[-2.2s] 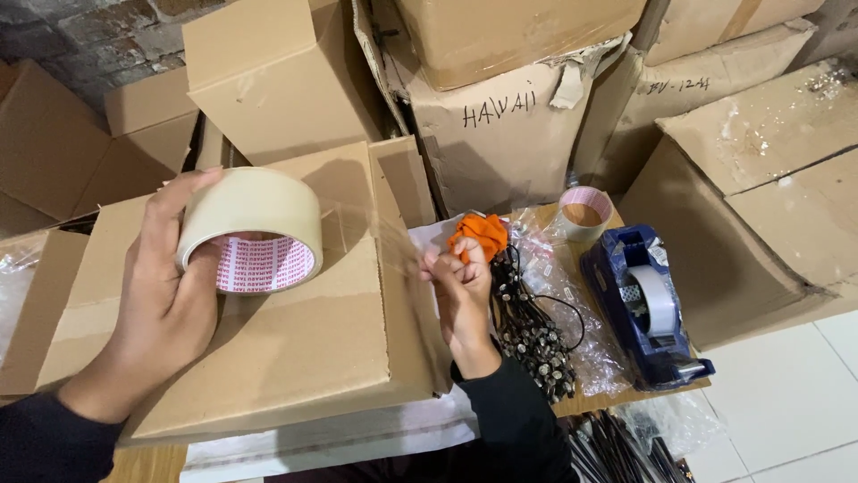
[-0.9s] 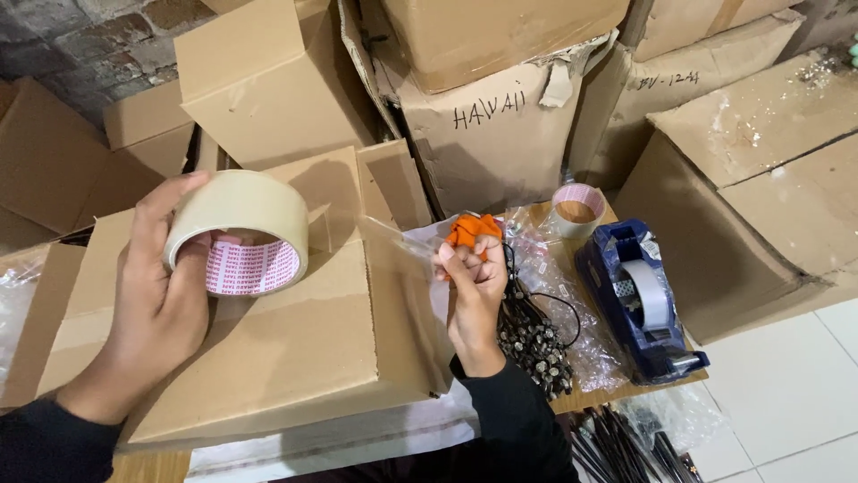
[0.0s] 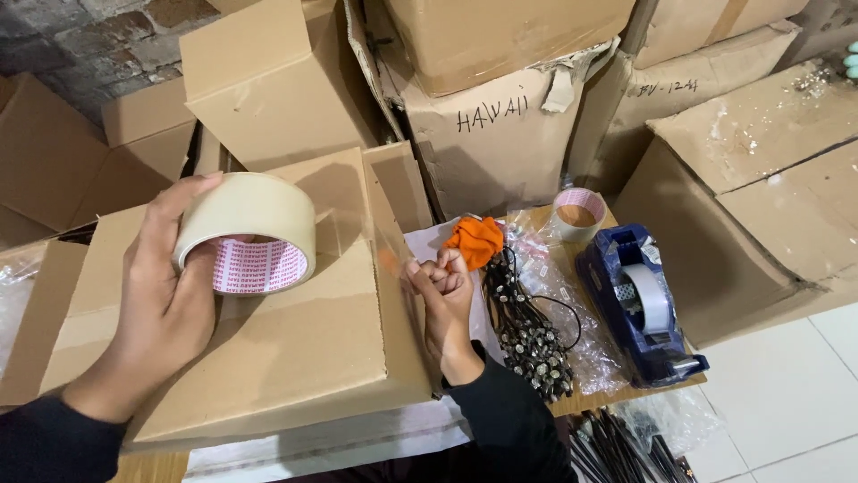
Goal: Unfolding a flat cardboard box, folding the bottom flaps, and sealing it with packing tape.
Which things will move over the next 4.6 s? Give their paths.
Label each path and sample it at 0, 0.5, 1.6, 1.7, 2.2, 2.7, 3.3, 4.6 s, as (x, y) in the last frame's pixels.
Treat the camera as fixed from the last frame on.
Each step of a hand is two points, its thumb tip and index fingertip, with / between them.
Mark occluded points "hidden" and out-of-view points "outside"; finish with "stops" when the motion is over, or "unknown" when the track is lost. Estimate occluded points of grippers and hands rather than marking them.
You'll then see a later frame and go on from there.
roll of clear packing tape: (247, 235) (247, 234) (250, 232) (249, 233) (250, 233) (252, 236) (241, 243) (211, 264)
plain closed cardboard box: (255, 314) (255, 314) (255, 314) (253, 312) (248, 313) (235, 326) (236, 329) (290, 316)
left hand: (199, 244)/(212, 181) (199, 244)/(213, 181) (202, 245)/(214, 179) (205, 242)/(214, 179) (197, 243)/(215, 179) (202, 249)/(213, 181) (195, 253)/(209, 180) (186, 285)/(210, 199)
right hand: (413, 266)/(441, 271) (405, 265)/(434, 271) (402, 310)/(408, 217) (384, 328)/(388, 219) (378, 320)/(394, 231) (386, 360)/(397, 258) (319, 401)/(346, 342) (68, 467)/(102, 464)

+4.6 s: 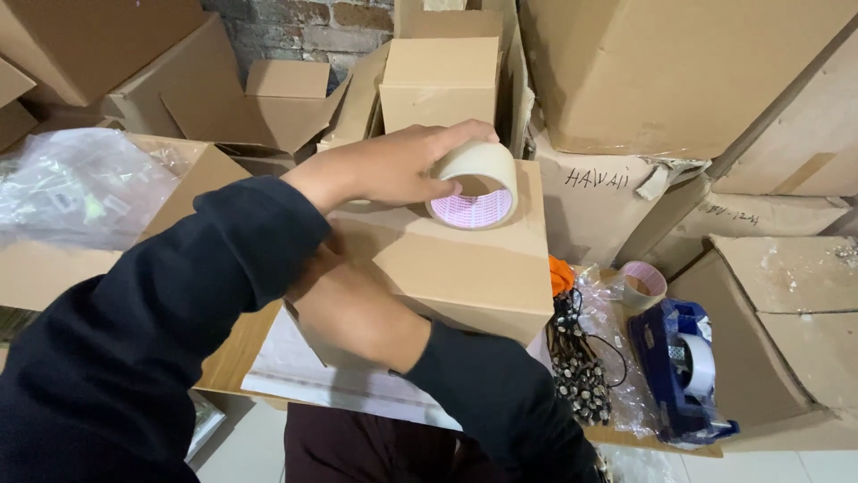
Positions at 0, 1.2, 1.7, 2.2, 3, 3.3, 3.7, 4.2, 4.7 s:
roll of clear packing tape: (473, 185) (479, 187) (485, 187) (487, 190) (485, 190) (476, 190) (461, 189) (455, 183) (459, 179)
plain closed cardboard box: (426, 262) (439, 259) stops
left hand: (454, 192)/(495, 145) (444, 188)/(503, 144) (456, 189)/(514, 148) (457, 191)/(513, 153) (457, 186)/(513, 154) (454, 185)/(505, 156) (439, 182)/(492, 151) (431, 197)/(444, 157) (438, 192)/(457, 143)
right hand: (288, 291)/(299, 302) (307, 291)/(340, 288) (309, 302)/(355, 292) (320, 316)/(369, 278) (335, 308)/(386, 269) (337, 310)/(382, 264) (334, 305)/(378, 247) (320, 301)/(367, 223) (340, 303)/(386, 220)

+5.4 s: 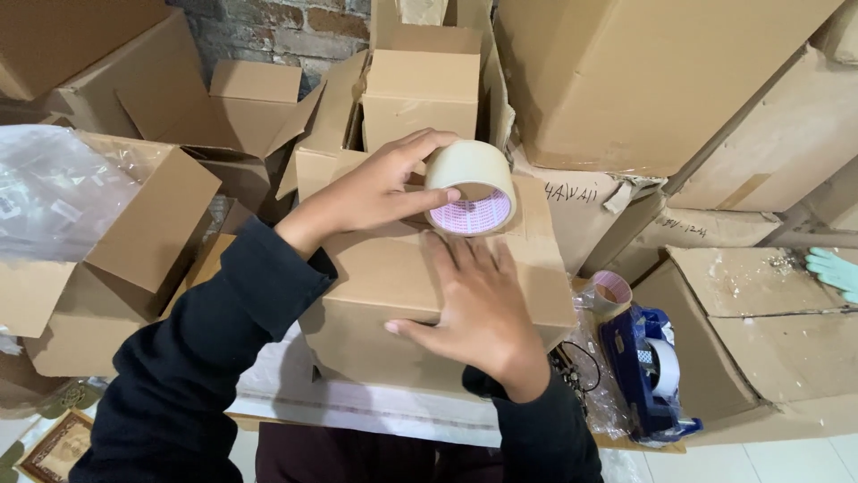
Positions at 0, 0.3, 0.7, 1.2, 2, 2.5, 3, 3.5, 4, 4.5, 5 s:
roll of clear packing tape: (471, 189) (470, 191) (458, 192) (418, 194) (381, 197) (376, 194) (352, 191) (353, 194) (309, 182) (317, 187) (279, 189)
left hand: (451, 200)/(471, 152) (455, 198)/(475, 144) (450, 194)/(468, 139) (407, 219)/(416, 138) (379, 205)/(380, 163) (362, 217)/(354, 187) (331, 189)/(327, 157) (340, 212)/(333, 187) (290, 178)/(290, 161) (312, 205)/(300, 190) (256, 188)/(258, 169)
right hand: (389, 328)/(424, 231) (402, 334)/(439, 236) (402, 336)/(438, 239) (407, 332)/(442, 241) (408, 332)/(442, 241) (408, 336)/(442, 243) (401, 328)/(439, 239) (402, 331)/(439, 240) stops

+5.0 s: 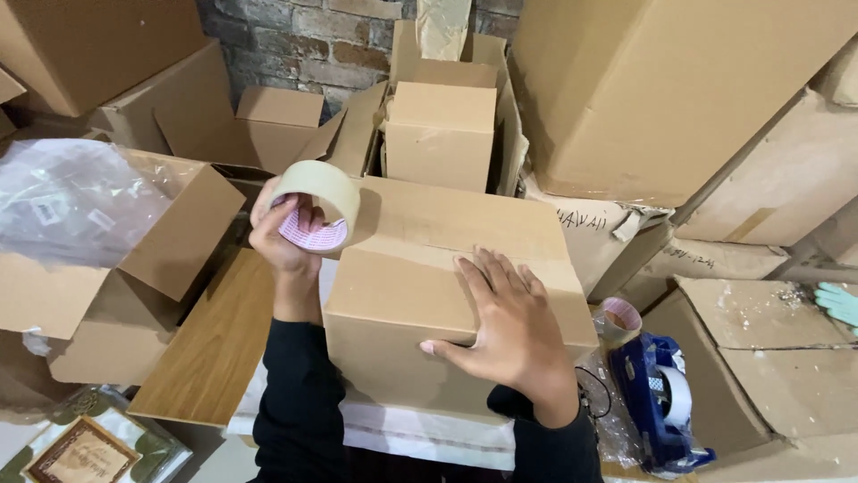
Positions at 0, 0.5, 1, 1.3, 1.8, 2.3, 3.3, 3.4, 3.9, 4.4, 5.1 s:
roll of clear packing tape: (315, 207) (314, 209) (310, 211) (310, 212) (311, 213) (311, 212) (311, 215) (311, 215) (311, 217) (311, 219) (311, 225)
right hand: (426, 348)/(462, 260) (426, 348)/(461, 261) (425, 346)/(462, 259) (426, 350)/(467, 260) (496, 294)/(535, 234) (487, 303)/(525, 243) stops

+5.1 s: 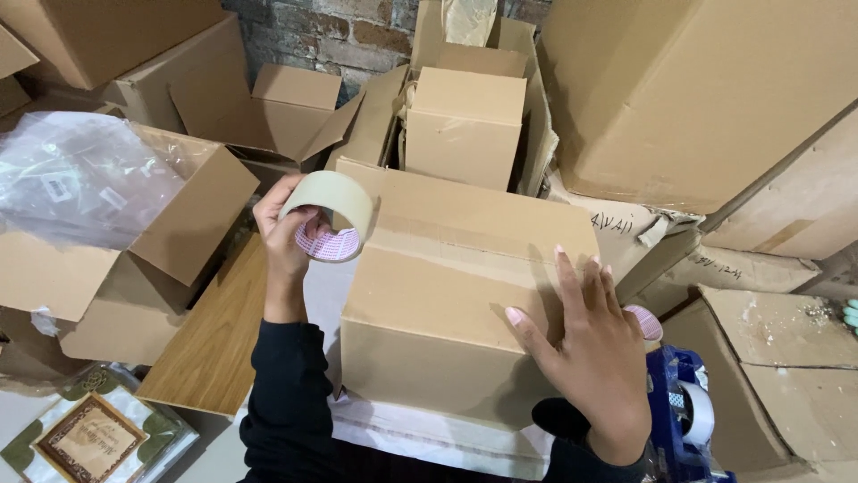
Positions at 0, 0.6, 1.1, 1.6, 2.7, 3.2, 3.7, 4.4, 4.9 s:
left hand: (314, 212)/(322, 184) (315, 220)/(321, 194) (316, 221)/(323, 194) (318, 223)/(324, 197) (317, 225)/(322, 195) (317, 228)/(324, 202) stops
right hand: (512, 316)/(557, 249) (512, 314)/(577, 260) (495, 321)/(500, 242) (439, 322)/(427, 229) (561, 321)/(534, 266) (621, 305)/(597, 259) (556, 303)/(556, 263) (427, 314)/(429, 239) (400, 303)/(396, 233)

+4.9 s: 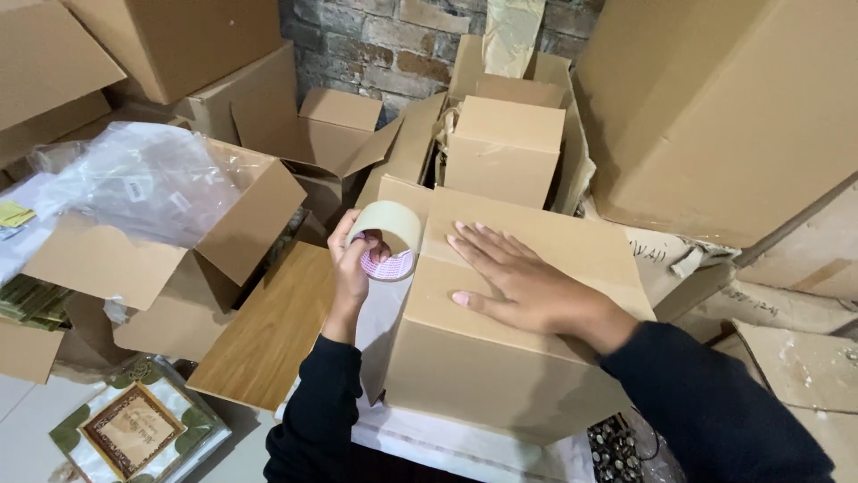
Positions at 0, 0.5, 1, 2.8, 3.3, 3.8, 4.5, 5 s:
roll of clear packing tape: (385, 240) (383, 239) (357, 272) (441, 352) (434, 359) (436, 364) (432, 381) (432, 384)
plain closed cardboard box: (520, 314) (525, 317) (527, 282) (499, 293) (504, 289) (503, 287) stops
left hand: (374, 242)/(376, 217) (381, 260)/(406, 236) (395, 291)/(401, 276) (401, 342)/(383, 307) (409, 388)/(416, 389) (407, 401)/(415, 388) (408, 414)/(422, 389) (407, 414)/(420, 397)
right hand: (456, 309)/(451, 246) (590, 404)/(688, 377) (558, 366)/(645, 351) (604, 276)/(608, 255) (528, 347)/(542, 329) (533, 349)/(544, 330) (532, 346)/(543, 329) (451, 292)/(528, 326)

